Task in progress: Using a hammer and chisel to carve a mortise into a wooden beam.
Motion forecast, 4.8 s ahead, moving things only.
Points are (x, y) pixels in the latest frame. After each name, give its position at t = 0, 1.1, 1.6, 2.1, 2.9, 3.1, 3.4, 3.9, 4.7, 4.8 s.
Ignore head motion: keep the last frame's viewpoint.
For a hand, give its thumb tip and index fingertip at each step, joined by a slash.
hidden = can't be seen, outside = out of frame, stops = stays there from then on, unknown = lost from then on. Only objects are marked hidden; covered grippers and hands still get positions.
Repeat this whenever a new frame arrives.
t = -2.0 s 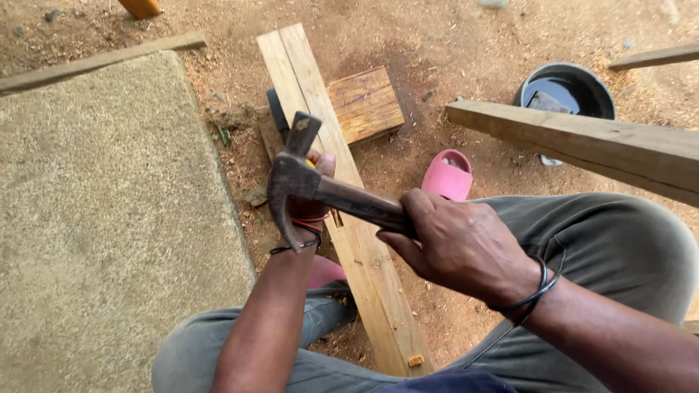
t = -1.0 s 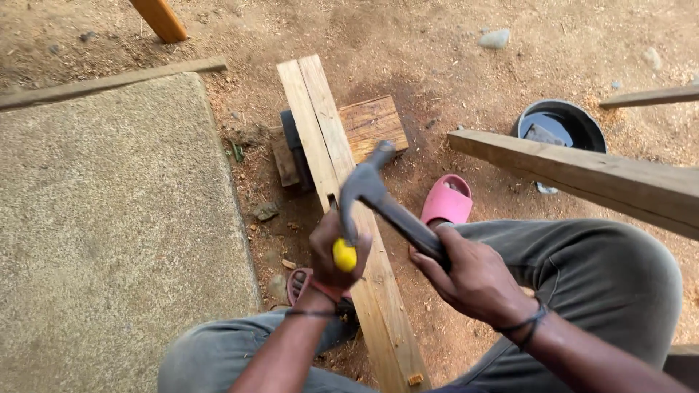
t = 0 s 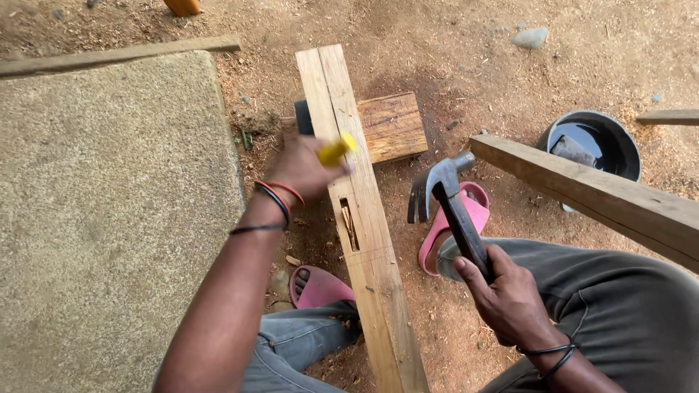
claw hammer with dark handle: (454, 213) (456, 221) (457, 216) (426, 66) (391, 61) (493, 94) (341, 94) (348, 62) (367, 22) (367, 24)
chisel with yellow handle: (328, 156) (311, 172) (321, 132) (351, 149) (327, 130) (335, 132) (335, 136) (333, 138) (336, 147) (336, 149)
left hand: (349, 170)/(335, 172) (326, 186)/(315, 181) (340, 113)/(330, 114) (370, 135)/(359, 128) (341, 109)/(338, 121) (348, 109)/(345, 121) (347, 113)/(342, 124) (348, 120)/(345, 130) (349, 131)/(344, 141) (350, 131)/(344, 141)
right hand: (460, 264)/(474, 267) (458, 268)/(474, 277) (458, 261)/(475, 274) (438, 158)/(472, 158) (413, 110)/(439, 116) (391, 37)/(423, 45) (389, 98)/(401, 90) (390, 89)/(400, 80) (383, 51)/(401, 49) (379, 55)/(394, 50)

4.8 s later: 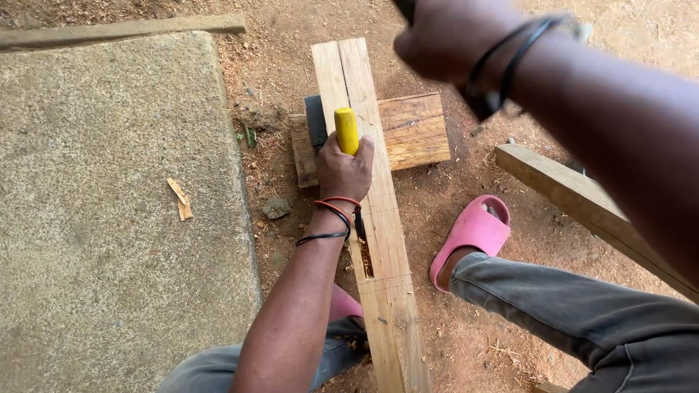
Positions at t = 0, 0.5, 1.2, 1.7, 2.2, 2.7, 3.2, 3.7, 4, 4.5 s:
claw hammer with dark handle: (406, 11) (397, 13) (373, 121) (376, 124) (373, 118) (405, 106) (425, 109) (438, 92) (421, 76) (357, 132)
chisel with yellow handle: (349, 153) (350, 162) (350, 170) (351, 175) (347, 179) (398, 290) (290, 179) (308, 151) (337, 180) (330, 162)
left hand: (368, 135)/(359, 144) (367, 145)/(358, 153) (365, 155)/(356, 158) (367, 158)/(357, 162) (365, 162)/(357, 166) (416, 258)/(400, 271) (319, 161)/(318, 170) (326, 122)/(326, 144) (358, 151)/(348, 150) (350, 142)/(338, 133)
right hand: (418, 52)/(435, 46) (420, 69)/(437, 59) (432, 140)/(434, 130) (435, 138)/(439, 132) (431, 148)/(433, 141) (455, 148)/(454, 133) (471, 152)/(477, 135) (482, 139)/(495, 119) (473, 125)/(487, 100) (429, 159)/(437, 141)

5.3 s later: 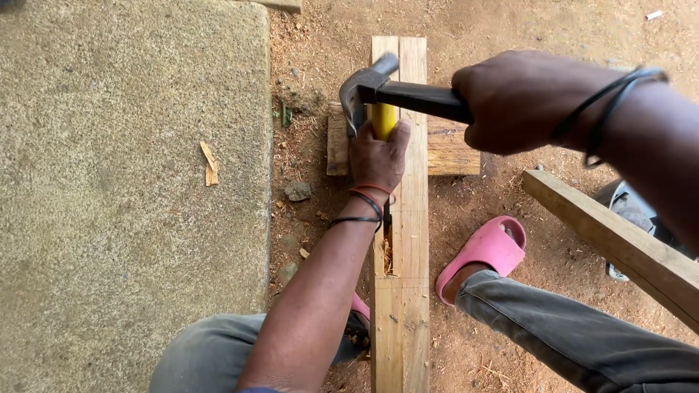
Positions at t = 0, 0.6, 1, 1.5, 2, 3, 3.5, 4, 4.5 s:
claw hammer with dark handle: (410, 96) (421, 87) (420, 100) (421, 105) (433, 87) (426, 84) (431, 139) (454, 164) (530, 256)
chisel with yellow handle: (384, 138) (386, 143) (389, 140) (389, 147) (389, 151) (390, 163) (392, 175) (396, 207) (357, 305)
left hand: (405, 119)/(395, 125) (406, 127)/(398, 134) (413, 130)/(401, 139) (412, 135)/(402, 145) (413, 142)/(400, 152) (414, 151)/(406, 165) (415, 161)/(405, 168) (424, 203)/(411, 209) (417, 371)/(398, 371)
right hand: (477, 115)/(481, 99) (487, 112)/(493, 96) (478, 107)/(485, 100) (479, 125)/(485, 114) (488, 116)/(492, 98) (480, 120)/(481, 104) (495, 168)/(490, 155) (495, 225)/(504, 203) (522, 316)/(537, 308)

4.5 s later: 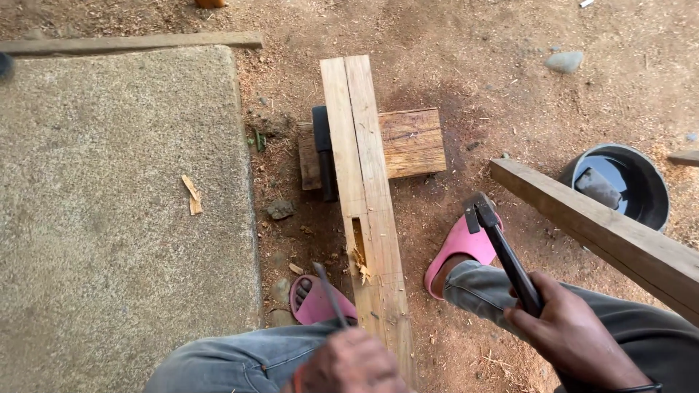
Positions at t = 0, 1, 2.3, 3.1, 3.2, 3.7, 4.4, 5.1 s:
claw hammer with dark handle: (502, 251) (500, 247) (491, 248) (489, 249) (490, 250) (489, 253) (486, 253) (524, 283)
chisel with yellow handle: (339, 311) (234, 116) (372, 231) (388, 240) (388, 240) (388, 240) (390, 242) (394, 249)
left hand: (397, 369)/(381, 371) (272, 119)/(269, 85) (407, 240)/(399, 233) (423, 247)/(404, 252) (423, 247)/(403, 252) (424, 248)/(405, 252) (425, 248)/(407, 252) (427, 254)/(407, 258)
right hand: (500, 309)/(517, 302) (490, 302)/(507, 298) (490, 304)/(505, 291) (489, 307)/(506, 294) (488, 307)/(506, 294) (488, 308)/(510, 301) (486, 310)/(511, 305) (513, 336)/(533, 301)

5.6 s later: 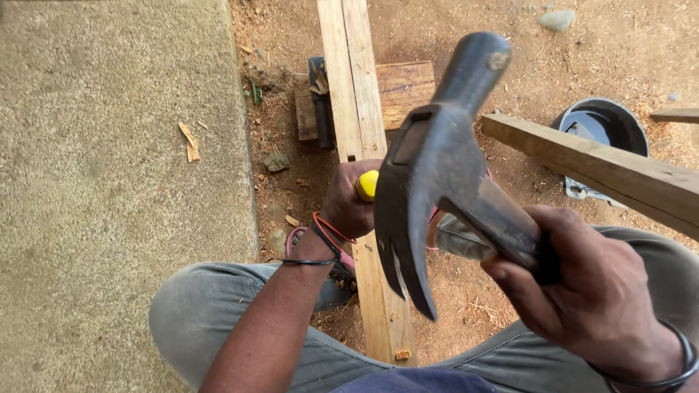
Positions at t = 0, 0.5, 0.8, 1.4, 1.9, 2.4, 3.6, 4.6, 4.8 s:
claw hammer with dark handle: (475, 202) (445, 206) (402, 215) (406, 206) (404, 221) (441, 206) (473, 200) (464, 206) (463, 206)
chisel with yellow handle: (368, 187) (365, 193) (364, 196) (361, 201) (360, 210) (366, 198) (337, 176) (341, 182) (344, 183)
left hand: (403, 194)/(401, 188) (396, 199)/(392, 167) (387, 201)/(384, 185) (384, 196)/(378, 192) (390, 209)/(383, 192) (390, 189)/(380, 196) (370, 166)/(354, 181) (377, 172)/(358, 185) (379, 173)/(360, 186)
right hand: (490, 270)/(511, 220) (468, 278)/(500, 227) (442, 264)/(471, 237) (436, 269)/(466, 236) (434, 277)/(462, 245) (452, 251)/(474, 246) (470, 230)/(486, 243) (462, 237)/(482, 240) (461, 236)/(481, 240)

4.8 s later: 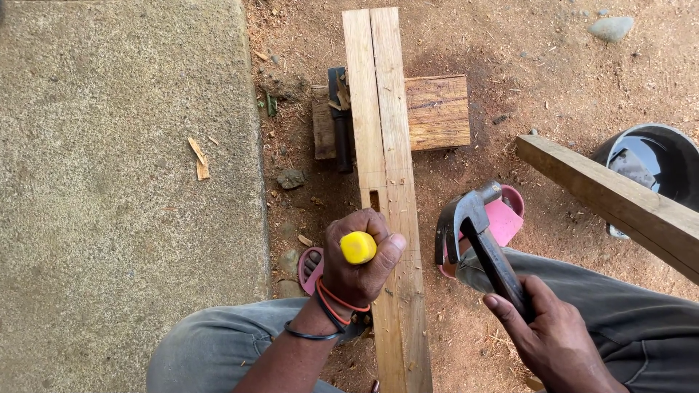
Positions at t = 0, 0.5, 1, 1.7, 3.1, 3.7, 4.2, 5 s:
claw hammer with dark handle: (488, 257) (487, 255) (427, 306) (394, 315) (492, 264) (465, 266) (460, 271) (460, 283)
chisel with yellow handle: (358, 248) (361, 251) (365, 255) (371, 260) (368, 209) (353, 125) (321, 206) (261, 188)
left hand: (400, 240)/(377, 252) (401, 243)/(379, 255) (408, 257)/(392, 260) (397, 273)/(386, 268) (386, 195)/(380, 200) (381, 119)/(371, 132) (360, 228)/(353, 224) (300, 201)/(309, 179)
right hand: (485, 296)/(506, 296) (483, 297)/(505, 296) (473, 376)/(497, 316) (438, 378)/(473, 347) (491, 307)/(506, 303) (469, 310)/(488, 303) (466, 318)/(486, 302) (467, 330)/(488, 312)

